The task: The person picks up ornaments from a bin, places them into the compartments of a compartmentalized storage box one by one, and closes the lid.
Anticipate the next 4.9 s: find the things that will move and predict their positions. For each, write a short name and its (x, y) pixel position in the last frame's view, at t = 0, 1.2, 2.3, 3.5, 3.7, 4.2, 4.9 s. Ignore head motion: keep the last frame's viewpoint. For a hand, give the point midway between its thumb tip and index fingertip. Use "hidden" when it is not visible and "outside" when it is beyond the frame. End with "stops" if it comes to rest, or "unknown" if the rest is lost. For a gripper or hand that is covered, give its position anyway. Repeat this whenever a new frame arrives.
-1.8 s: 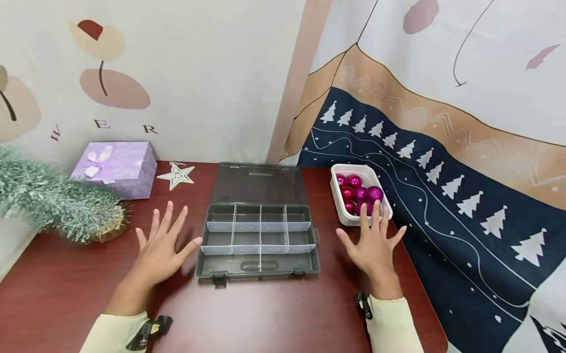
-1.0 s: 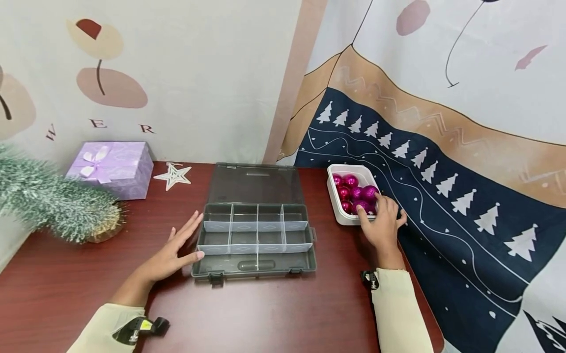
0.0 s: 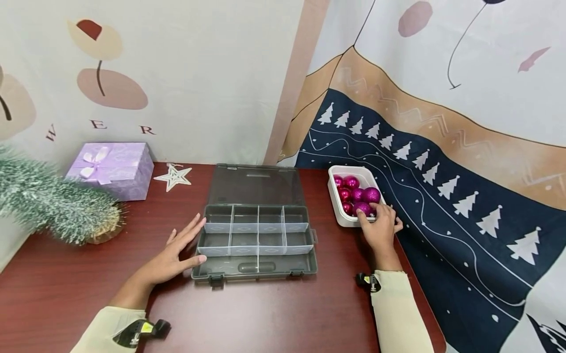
magenta glitter ball ornament: (362, 209) (358, 196) (320, 199) (268, 191) (259, 193) (241, 195) (224, 202)
right hand: (357, 208) (354, 194) (313, 198) (261, 192) (252, 194) (231, 196) (213, 202)

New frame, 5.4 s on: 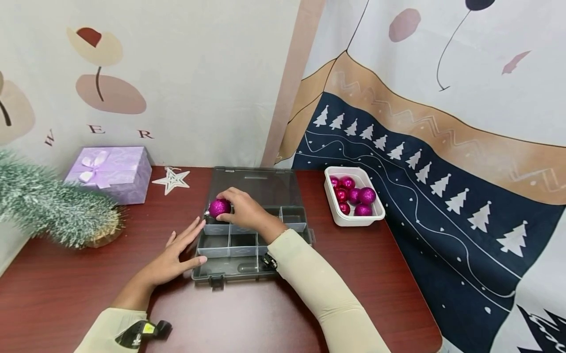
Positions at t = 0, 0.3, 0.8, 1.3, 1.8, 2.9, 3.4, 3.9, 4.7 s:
magenta glitter ball ornament: (219, 208) (218, 211) (218, 215) stops
right hand: (208, 209) (207, 212) (206, 214) (208, 214) (216, 206) (289, 191) (319, 187) (344, 187) (360, 190)

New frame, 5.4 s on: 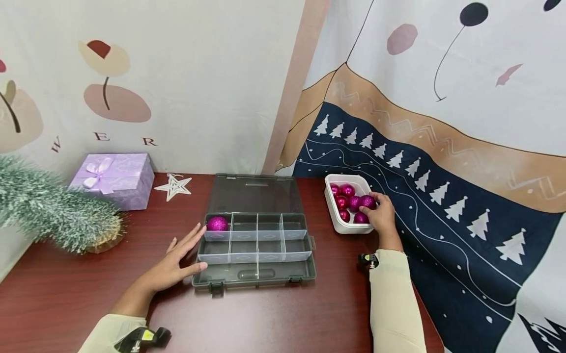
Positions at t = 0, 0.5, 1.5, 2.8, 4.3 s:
magenta glitter ball ornament: (367, 202) (366, 201) (345, 194) (294, 197) (251, 207)
right hand: (359, 200) (359, 200) (338, 193) (287, 196) (243, 207)

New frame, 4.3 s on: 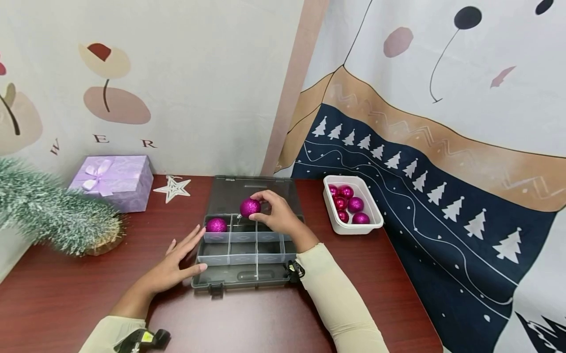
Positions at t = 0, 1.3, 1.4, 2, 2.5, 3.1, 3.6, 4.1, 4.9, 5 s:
magenta glitter ball ornament: (250, 208) (245, 222) stops
right hand: (242, 209) (236, 222) (236, 223) (236, 224) (237, 222) (251, 205) (282, 195) (309, 201) (342, 205) (345, 206)

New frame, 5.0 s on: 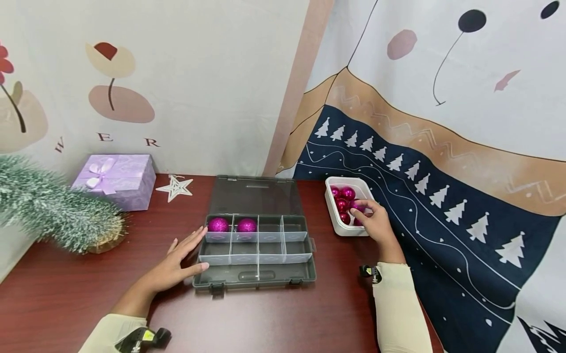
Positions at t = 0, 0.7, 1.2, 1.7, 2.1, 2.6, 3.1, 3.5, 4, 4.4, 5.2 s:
magenta glitter ball ornament: (357, 207) (356, 206) (357, 205) (357, 205) (356, 205) (355, 205) (355, 203) (359, 200) (356, 198) (349, 198) (327, 201)
right hand: (346, 207) (355, 201) (349, 201) (348, 200) (347, 203) (346, 203) (348, 202) (351, 196) (351, 194) (340, 198) (319, 200)

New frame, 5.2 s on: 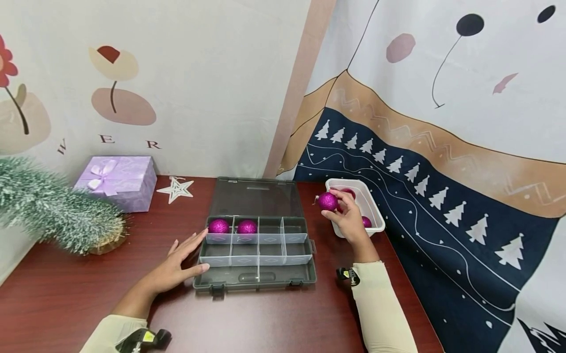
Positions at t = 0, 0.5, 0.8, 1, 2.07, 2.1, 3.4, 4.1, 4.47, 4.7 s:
magenta glitter ball ornament: (327, 202) (310, 204) (303, 206) (299, 205) (280, 207) (279, 207) (272, 222) (271, 225) stops
right hand: (319, 202) (305, 203) (298, 206) (293, 205) (275, 206) (274, 206) (267, 221) stops

